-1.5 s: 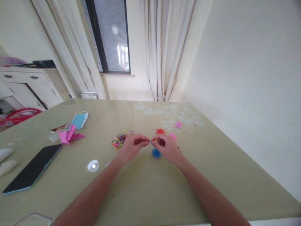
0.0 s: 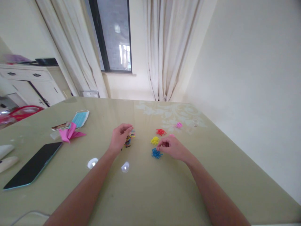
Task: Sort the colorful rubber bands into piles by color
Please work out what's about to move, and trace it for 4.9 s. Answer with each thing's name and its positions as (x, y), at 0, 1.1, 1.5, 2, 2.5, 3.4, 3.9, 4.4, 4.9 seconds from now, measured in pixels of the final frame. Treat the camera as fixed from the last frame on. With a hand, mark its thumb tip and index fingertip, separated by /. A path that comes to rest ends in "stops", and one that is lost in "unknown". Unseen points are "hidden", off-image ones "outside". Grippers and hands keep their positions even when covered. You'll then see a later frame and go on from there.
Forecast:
blue rubber band: hidden (165, 133) (165, 136) (156, 150) hidden hidden hidden hidden hidden
pink rubber band: hidden hidden hidden hidden (150, 144) (152, 143) (167, 133) (171, 136) hidden
left hand: (134, 127)/(132, 127) (134, 137)/(136, 135) (134, 136)/(134, 138) (135, 133)/(136, 134) (149, 144)/(149, 143) (150, 142)/(149, 142) (135, 138)/(136, 139) (134, 135)/(135, 136) (136, 129)/(134, 128)
right hand: (157, 148)/(159, 151) (166, 135)/(166, 139) (165, 137)/(166, 141) (156, 149)/(161, 151) (151, 142)/(151, 142) (154, 141)/(154, 143) (169, 132)/(168, 135) (172, 135)/(173, 138) (166, 132)/(167, 135)

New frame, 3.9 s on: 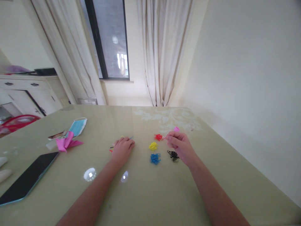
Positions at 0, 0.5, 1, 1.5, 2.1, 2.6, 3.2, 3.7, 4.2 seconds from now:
yellow rubber band: hidden hidden hidden (147, 148) (156, 142) (156, 141) hidden hidden hidden
yellow rubber band: hidden hidden hidden hidden hidden hidden (142, 140) (161, 139) (160, 139)
left hand: (133, 144)/(134, 145) (132, 142)/(134, 142) (133, 135)/(132, 135) (147, 145)/(145, 145) (132, 144)/(132, 145) (132, 140)/(134, 140) (142, 139)/(141, 139) (136, 145)/(137, 141) (132, 143)/(133, 145)
right hand: (166, 137)/(166, 140) (170, 140)/(171, 143) (164, 137)/(165, 140) (148, 148)/(148, 150) (159, 143)/(160, 145) (158, 140)/(158, 143) (151, 144)/(152, 145) (162, 140)/(162, 146) (162, 141)/(162, 146)

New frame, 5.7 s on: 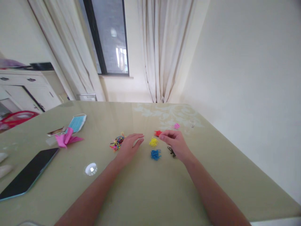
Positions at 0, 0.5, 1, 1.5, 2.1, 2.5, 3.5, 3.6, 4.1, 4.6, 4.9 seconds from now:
black rubber band: (159, 137) (167, 144) (169, 147) hidden hidden hidden hidden hidden hidden hidden hidden
blue rubber band: hidden hidden hidden (152, 144) (162, 144) (156, 152) hidden hidden hidden hidden hidden
pink rubber band: hidden hidden hidden hidden hidden hidden (164, 145) (164, 145) (171, 134) hidden hidden
left hand: (142, 139)/(144, 137) (131, 139)/(135, 139) (139, 136)/(140, 135) (150, 144)/(150, 142) (131, 139)/(131, 141) (131, 133)/(131, 135) (130, 140)/(130, 141) (130, 140)/(130, 141) (131, 136)/(131, 136) (145, 140)/(144, 140) (150, 146)/(150, 146)
right hand: (158, 137)/(159, 138) (169, 144)/(170, 144) (170, 148)/(169, 147) (154, 145)/(155, 146) (163, 147)/(166, 146) (154, 153)/(157, 154) (165, 143)/(167, 145) (166, 142)/(168, 144) (172, 132)/(172, 134) (167, 134)/(166, 136) (150, 145)/(150, 146)

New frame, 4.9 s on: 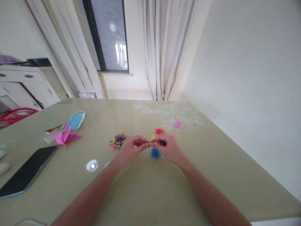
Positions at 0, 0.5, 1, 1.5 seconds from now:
pink rubber band: (150, 143) (166, 140) (170, 128) (173, 133)
left hand: (151, 144)/(150, 144) (130, 140)/(130, 140) (128, 137)/(129, 139) (129, 133)/(130, 134)
right hand: (150, 143)/(151, 144) (166, 140)/(168, 143) (170, 128)/(169, 130) (174, 132)/(174, 136)

